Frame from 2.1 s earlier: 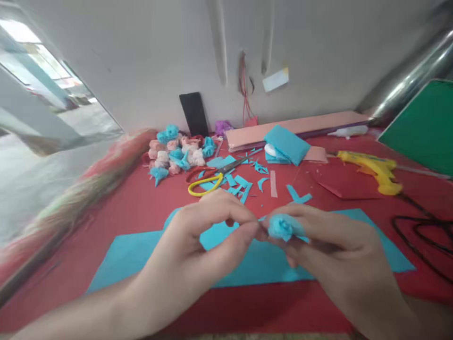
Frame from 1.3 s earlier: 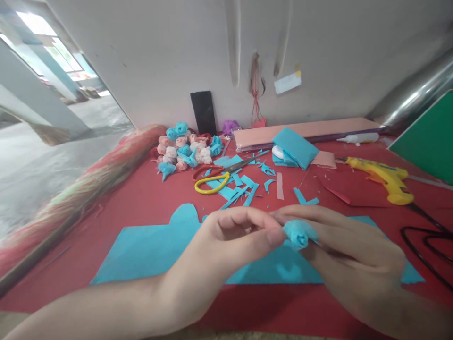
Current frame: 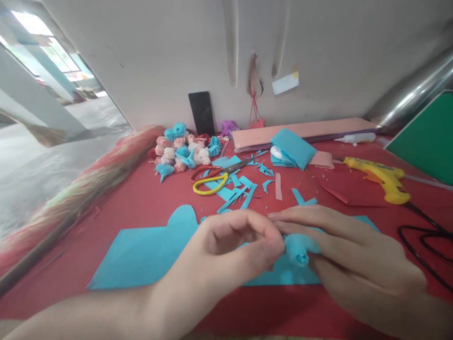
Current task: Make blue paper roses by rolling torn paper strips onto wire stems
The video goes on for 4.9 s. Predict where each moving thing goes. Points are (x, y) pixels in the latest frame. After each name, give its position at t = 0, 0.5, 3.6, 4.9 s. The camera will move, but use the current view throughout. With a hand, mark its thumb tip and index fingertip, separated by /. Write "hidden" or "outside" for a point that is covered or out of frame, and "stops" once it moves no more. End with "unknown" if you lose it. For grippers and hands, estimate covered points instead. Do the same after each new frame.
blue paper rose on wire stem: (299, 250) (283, 253) (279, 247) (278, 241)
left hand: (288, 241)/(284, 256) (314, 241)/(283, 240) unknown
right hand: (290, 232)/(267, 237) (293, 241)/(286, 259) (301, 248)/(315, 285) (296, 253)/(314, 296)

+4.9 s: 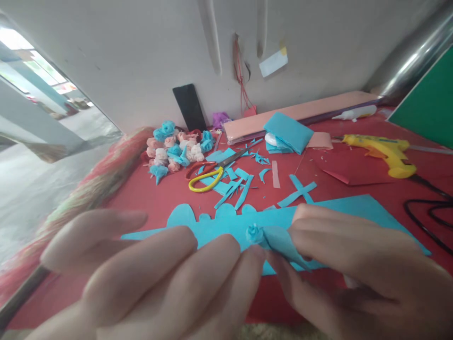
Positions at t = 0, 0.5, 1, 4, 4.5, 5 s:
blue paper rose on wire stem: (262, 236) (262, 239) (259, 231) (271, 287) (270, 273) (254, 258)
right hand: (278, 248)/(303, 292) (287, 233)/(288, 236) (285, 229)/(298, 269) unknown

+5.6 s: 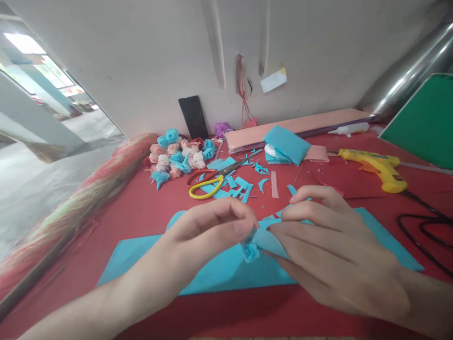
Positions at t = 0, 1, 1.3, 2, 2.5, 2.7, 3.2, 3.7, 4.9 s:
blue paper rose on wire stem: (255, 246) (254, 241) (255, 239) (254, 255) (255, 254) (258, 252) (258, 272) (260, 252) (262, 229)
left hand: (252, 224)/(253, 235) (276, 267)/(273, 258) (275, 269)/(285, 257) (281, 284)/(260, 281) (286, 277)/(283, 268) (279, 278)/(287, 260) (288, 295)/(268, 283) (278, 267)/(261, 256) (268, 243)/(257, 244)
right hand: (275, 234)/(276, 260) (264, 249)/(275, 285) (254, 258)/(268, 293) (275, 244)/(271, 285) (281, 247)/(271, 288) (279, 247)/(276, 293) (272, 251)/(273, 284) (268, 246)/(263, 283) (249, 243)/(251, 292)

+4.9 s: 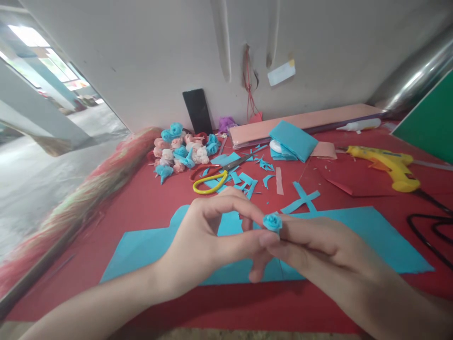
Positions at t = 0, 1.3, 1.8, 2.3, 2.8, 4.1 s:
blue paper rose on wire stem: (273, 223) (271, 250) (268, 239) (270, 239) (271, 236) (276, 243)
left hand: (280, 237)/(267, 238) (264, 246)/(262, 264) (252, 243)/(261, 259) (265, 248)/(265, 257) (275, 251)/(264, 256) unknown
right hand: (259, 237)/(261, 286) (266, 264)/(276, 304) (252, 257)/(264, 310) (250, 256)/(267, 330) (249, 251)/(239, 308) (276, 269)/(255, 302)

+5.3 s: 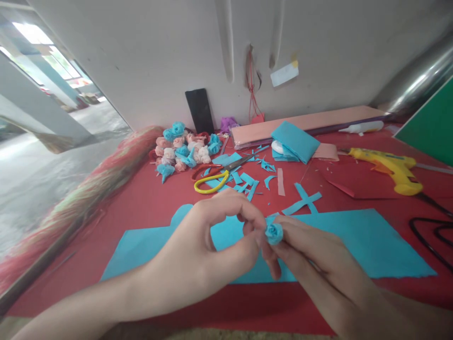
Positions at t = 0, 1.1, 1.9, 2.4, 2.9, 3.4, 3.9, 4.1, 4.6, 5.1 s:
blue paper rose on wire stem: (274, 232) (274, 219) (276, 220) (277, 218) (282, 227) (281, 248) (277, 256) (276, 264) (276, 273) (274, 273)
left hand: (262, 232)/(264, 247) (270, 222)/(271, 234) (276, 223)/(272, 232) (278, 224)/(274, 234) (271, 221)/(272, 231) (276, 236)/(269, 251) (271, 240)/(266, 258) (269, 238)/(269, 263) (269, 246)/(272, 266) (263, 257)/(271, 270)
right hand: (272, 240)/(281, 277) (260, 225)/(265, 256) (276, 227)/(271, 248) (277, 225)/(272, 246) (277, 225)/(274, 244) (277, 239)/(263, 252) (280, 244)/(261, 253) (279, 246)/(264, 259) (275, 258)/(269, 280) (276, 260)/(280, 282)

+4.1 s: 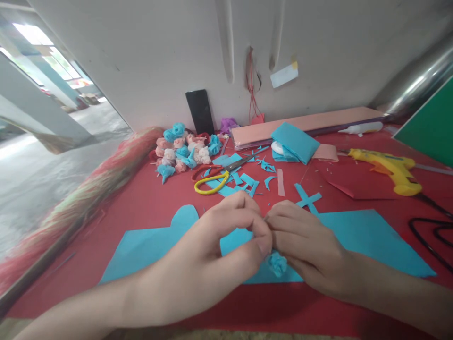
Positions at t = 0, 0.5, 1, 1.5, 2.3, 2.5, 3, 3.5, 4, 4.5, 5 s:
blue paper rose on wire stem: (277, 264) (278, 273) (275, 273) (273, 285) (274, 277) (274, 279) (271, 275) (274, 281) (277, 279) (278, 269) (276, 245)
left hand: (270, 239)/(271, 263) (271, 246)/(274, 266) (264, 257)/(272, 270) (247, 266)/(263, 278) (250, 265)/(262, 273) (253, 267)/(264, 281) (250, 265)/(258, 273) (250, 274)/(266, 279) (255, 264)/(264, 276) (264, 259)/(260, 273) (265, 243)/(263, 255)
right hand: (280, 246)/(265, 260) (277, 258)/(270, 280) (277, 260)/(281, 282) (275, 262)/(265, 277) (275, 258)/(266, 273) (271, 257)/(264, 271) (271, 257)/(259, 268) (273, 258)/(255, 264) (271, 256)/(255, 277) (270, 253)/(252, 272) (264, 251)/(266, 287)

